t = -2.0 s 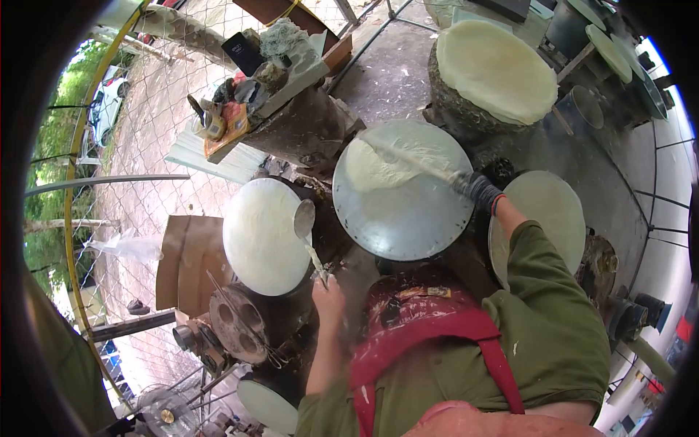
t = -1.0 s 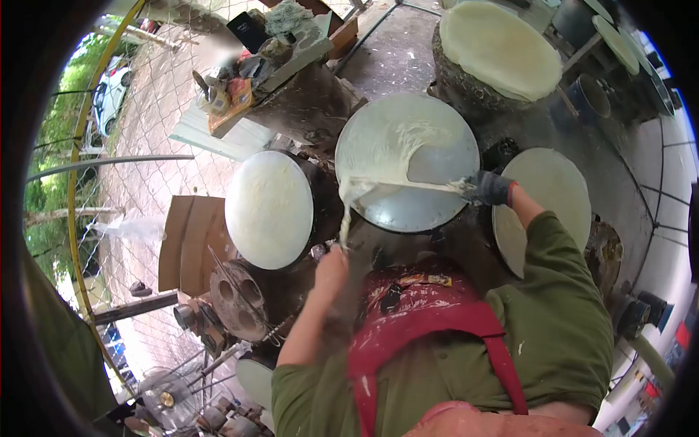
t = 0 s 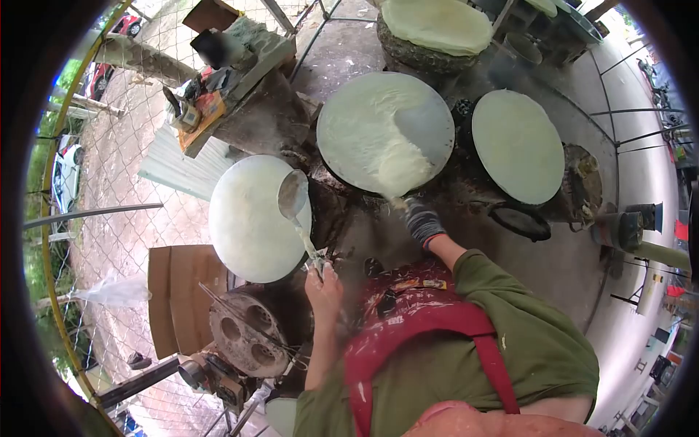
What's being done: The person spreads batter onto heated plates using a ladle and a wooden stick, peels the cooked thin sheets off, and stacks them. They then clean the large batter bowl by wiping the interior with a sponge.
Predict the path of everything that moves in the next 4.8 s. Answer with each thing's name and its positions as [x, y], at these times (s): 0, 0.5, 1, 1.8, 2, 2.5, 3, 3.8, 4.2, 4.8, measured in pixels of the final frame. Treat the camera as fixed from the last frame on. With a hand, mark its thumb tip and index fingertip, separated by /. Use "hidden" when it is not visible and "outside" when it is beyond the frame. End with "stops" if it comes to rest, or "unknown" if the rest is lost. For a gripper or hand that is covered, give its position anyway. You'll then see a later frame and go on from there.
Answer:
metal ladle: [303, 234] [348, 220] [362, 202] [397, 131] [400, 108] [388, 157] [387, 137] [264, 382] outside outside
flat wooden stick: [389, 169] [427, 145] [420, 112] [454, 124] [448, 132] [409, 156] [442, 146] [381, 162] [344, 175] [311, 369]
left hand: [326, 265]/[331, 266] [378, 251]/[383, 254] [390, 236]/[394, 240] [407, 151]/[409, 158] [403, 119]/[404, 125] [394, 164]/[399, 168] [359, 167]/[389, 164] [278, 407]/[290, 402] outside outside
right hand: [406, 206]/[408, 197] [453, 175]/[457, 175] [453, 139]/[457, 140] [473, 153]/[469, 161] [476, 166]/[472, 168] [428, 196]/[425, 196] [452, 181]/[452, 182] [398, 201]/[401, 194] [350, 199]/[359, 195] [342, 352]/[328, 350]

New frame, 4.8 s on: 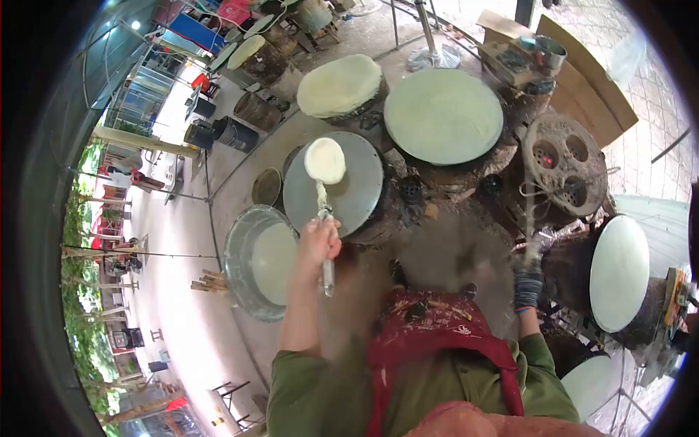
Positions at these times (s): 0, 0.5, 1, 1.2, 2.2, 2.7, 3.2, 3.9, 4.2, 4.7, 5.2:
metal ladle: [323, 199] [307, 167] [262, 200] [268, 224] [275, 257] [271, 228] [296, 250] [238, 276] [244, 288] [261, 277] [273, 266]
flat wooden stick: [530, 213] [345, 156] [341, 163] [333, 168] [320, 165] [318, 186] [322, 198] [328, 211] [321, 221] [353, 200] [348, 164]
left hand: [332, 217]/[338, 226] [306, 185]/[301, 181] [268, 221]/[270, 225] [274, 243]/[274, 247] [287, 270]/[290, 275] [278, 240]/[278, 245] [300, 269]/[297, 269] [248, 293]/[253, 292] [255, 301]/[259, 301] [275, 289]/[280, 290] [287, 280]/[292, 283]
right hand: [523, 261]/[534, 251] [363, 197]/[370, 188] [353, 195]/[360, 190] [349, 196]/[354, 198] [347, 167]/[350, 172] [348, 167]/[346, 168] [356, 183]/[351, 181] [332, 243]/[336, 239] [338, 252]/[340, 245] [380, 225]/[383, 219] [384, 179]/[391, 175]

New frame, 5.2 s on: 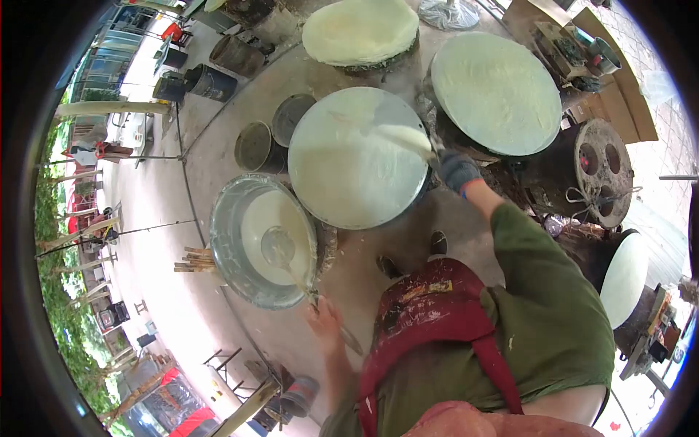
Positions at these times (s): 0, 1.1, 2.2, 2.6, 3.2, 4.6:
metal ladle: [297, 280] [337, 148] [308, 210] [471, 312] outside outside
flat wooden stick: [384, 135] [440, 165] [369, 242] [507, 358] outside outside
thin round cooked sheet: hidden hidden [480, 431] [480, 431] [480, 431] outside
left hand: [320, 298]/[326, 299] [345, 164]/[347, 170] [271, 222]/[282, 229] [437, 308]/[444, 318] outside outside
right hand: [433, 162]/[438, 156] [454, 199]/[452, 193] [405, 277]/[410, 268] [469, 384]/[479, 381] outside outside

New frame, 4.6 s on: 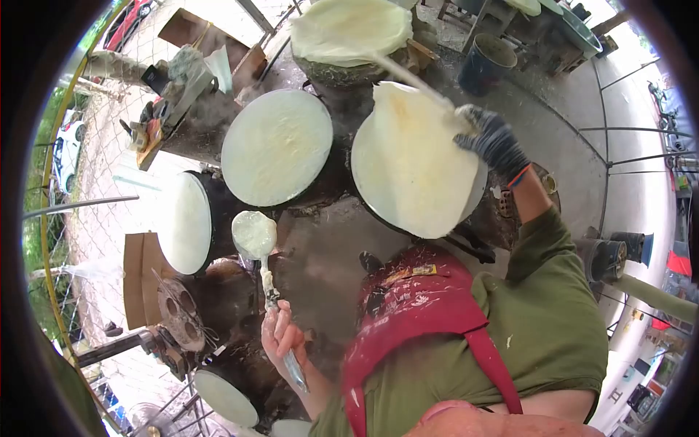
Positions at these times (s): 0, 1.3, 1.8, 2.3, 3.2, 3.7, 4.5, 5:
metal ladle: [268, 283] [328, 422] outside [397, 429] outside outside outside [484, 198]
flat wooden stick: [419, 85] hidden [359, 414] [396, 420] outside [390, 425] [424, 336] [510, 181]
thin round cooked sheet: [416, 161] [349, 24] [349, 30] stops
left hand: [267, 314]/[281, 306] [353, 435]/[347, 428] outside [409, 427]/[411, 426] outside outside outside [484, 212]/[489, 224]
right hand: [458, 136]/[459, 111] [314, 63]/[307, 57] [390, 399]/[381, 395] [422, 416]/[413, 412] [464, 434]/[457, 434] [433, 407]/[418, 405] [475, 347]/[470, 337] [524, 241]/[524, 236]

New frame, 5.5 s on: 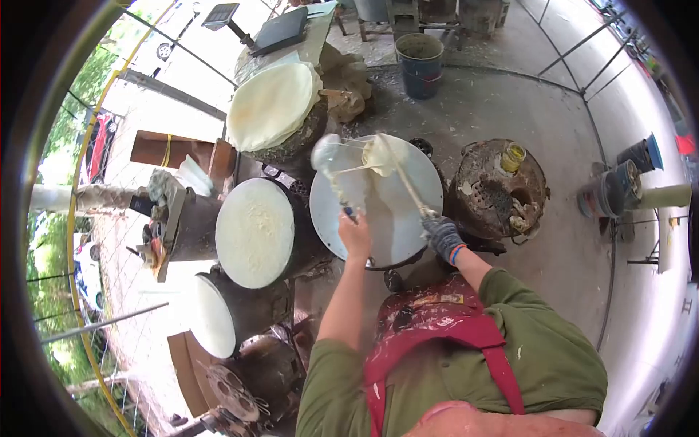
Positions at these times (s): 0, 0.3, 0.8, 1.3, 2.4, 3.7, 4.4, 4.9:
metal ladle: [339, 193] [292, 205] [296, 238] [292, 243] [311, 239] [283, 339] [332, 320] [343, 318]
flat wooden stick: [404, 178] [400, 176] [369, 183] [387, 152] [379, 177] [371, 242] [411, 189] [383, 145]
left hand: [358, 209]/[347, 208] [315, 234]/[312, 233] [310, 268]/[312, 267] [313, 264]/[314, 270] [326, 260]/[322, 265] [307, 357]/[309, 358] [362, 338]/[364, 338] [371, 336]/[373, 336]
right hand: [426, 218]/[425, 215] [421, 220]/[420, 218] [410, 210]/[414, 206] [422, 180]/[419, 176] [419, 178]/[413, 173] [395, 276]/[399, 275] [448, 229]/[449, 224] [420, 161]/[423, 155]

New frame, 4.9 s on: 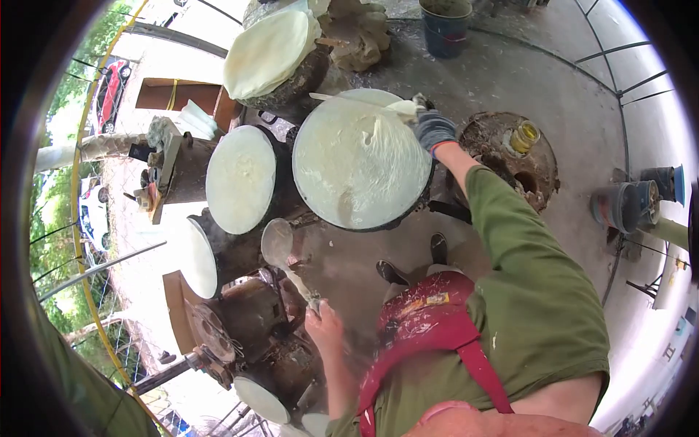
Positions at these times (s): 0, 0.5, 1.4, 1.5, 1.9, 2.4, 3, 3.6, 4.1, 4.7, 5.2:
metal ladle: [297, 280] [314, 227] [349, 207] [319, 213] [261, 286] [227, 384] outside outside outside stops
flat wooden stick: [368, 103] [410, 160] [382, 202] [394, 189] [415, 171] [246, 304] [271, 390] [288, 425] [281, 436] outside outside
thin round cooked sheet: [262, 400] [262, 400] [262, 400] [262, 400] [262, 400] [262, 400] [262, 400] [262, 400] [261, 401] [242, 433] outside
left hand: [321, 303]/[324, 303] [336, 254]/[339, 258] [353, 213]/[353, 213] [316, 234]/[322, 235] [266, 308]/[278, 309] [238, 393]/[240, 391] outside outside outside outside outside
right hand: [407, 125]/[414, 118] [449, 196]/[445, 197] [404, 231]/[403, 232] [422, 207]/[421, 214] [433, 217]/[436, 215] [277, 311]/[276, 299] [264, 372]/[261, 368] [289, 414]/[284, 409] [268, 422]/[267, 422] outside outside

